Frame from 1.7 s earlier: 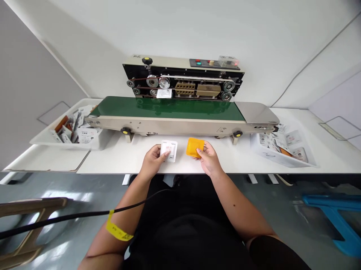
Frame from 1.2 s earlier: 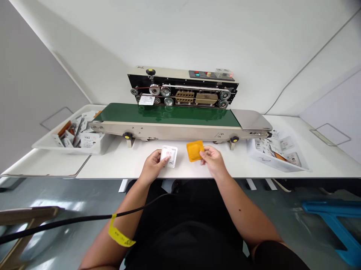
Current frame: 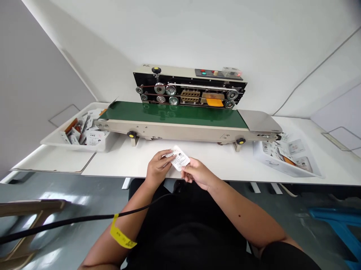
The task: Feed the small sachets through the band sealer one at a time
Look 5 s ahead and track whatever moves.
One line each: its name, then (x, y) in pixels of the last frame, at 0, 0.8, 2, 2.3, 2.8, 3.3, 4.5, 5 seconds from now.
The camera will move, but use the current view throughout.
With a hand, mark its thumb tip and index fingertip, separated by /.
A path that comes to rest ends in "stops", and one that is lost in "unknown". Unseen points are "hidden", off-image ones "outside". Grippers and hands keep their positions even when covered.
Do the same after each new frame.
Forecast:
white sachet: (180, 158) (253, 97) (204, 98) (204, 98) (204, 98) (204, 98) hidden hidden
right hand: (180, 168)/(178, 164) (251, 103)/(252, 100) (274, 130)/(281, 125) unknown

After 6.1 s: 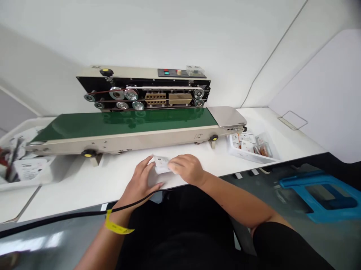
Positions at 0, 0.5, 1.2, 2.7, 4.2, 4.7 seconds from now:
white sachet: hidden hidden (183, 150) (172, 107) stops
white sachet: hidden hidden hidden hidden (204, 105) (175, 112)
left hand: (161, 181)/(157, 162) (164, 181)/(164, 163) (163, 180)/(162, 166) (149, 173)/(152, 164) (149, 175)/(149, 167) (156, 178)/(156, 168)
right hand: (175, 164)/(169, 166) (167, 177)/(158, 173) (183, 150)/(183, 147) (165, 181)/(160, 169) (206, 108)/(207, 106) unknown

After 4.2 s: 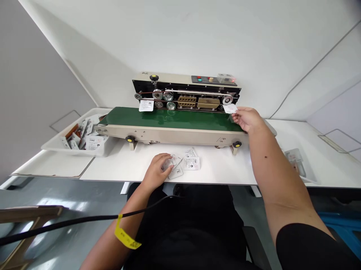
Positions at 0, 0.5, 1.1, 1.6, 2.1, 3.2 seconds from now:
white sachet: (230, 109) (212, 110) stops
white sachet: hidden hidden hidden (162, 162) (171, 155) (242, 108)
left hand: (172, 164)/(172, 158) (177, 169)/(178, 160) (176, 168)/(176, 158) (168, 164)/(160, 151) (166, 161)/(157, 149) (165, 159)/(164, 153)
right hand: (233, 112)/(234, 110) outside/(229, 269) (221, 265)/(214, 230) (176, 169)/(173, 161) (180, 156)/(178, 158) (247, 107)/(243, 105)

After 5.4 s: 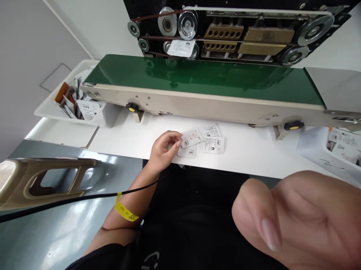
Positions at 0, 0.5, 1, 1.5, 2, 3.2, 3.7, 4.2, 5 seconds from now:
white sachet: (191, 138) (191, 138) (191, 137) (194, 139) (190, 138) (314, 51) (289, 48) stops
white sachet: (187, 151) (187, 151) (187, 151) (187, 151) (187, 151) (187, 151) (188, 158) (172, 133) (181, 154)
left hand: (183, 143)/(182, 139) (183, 143)/(182, 138) (188, 147)/(188, 134) (183, 141)/(189, 137) (180, 145)/(188, 139) (187, 148)/(189, 137) (191, 162)/(202, 149) (167, 131)/(172, 131) (181, 156)/(185, 151)

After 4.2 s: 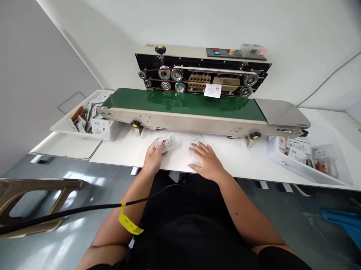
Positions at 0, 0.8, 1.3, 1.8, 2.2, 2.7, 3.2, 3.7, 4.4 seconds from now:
white sachet: (168, 143) (174, 156) (174, 155) (175, 156) (177, 156) (267, 88) (245, 88) stops
white sachet: (195, 157) (195, 157) (195, 157) (195, 157) (195, 157) (195, 157) (195, 157) (185, 159) (192, 155)
white sachet: (197, 141) (197, 141) (197, 141) (197, 141) (197, 141) (197, 141) (197, 141) (202, 143) (209, 146)
left hand: (163, 141)/(167, 142) (174, 159)/(177, 156) (174, 158)/(178, 155) (174, 157)/(177, 154) (174, 155)/(177, 151) (171, 151)/(174, 142) (171, 150)/(174, 143) (188, 167)/(189, 146) (187, 162)/(190, 155)
right hand: (189, 164)/(187, 149) (198, 220)/(187, 214) unknown

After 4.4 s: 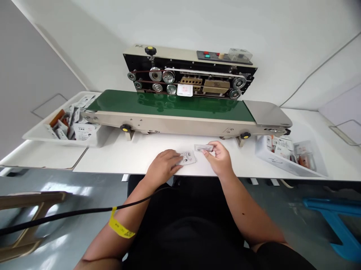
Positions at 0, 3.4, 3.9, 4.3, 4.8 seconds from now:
bunch of white and orange sachets: hidden hidden (281, 146) (289, 137) (326, 117)
left hand: (182, 165)/(185, 158) (173, 156)/(173, 154) (175, 156)/(174, 155) stops

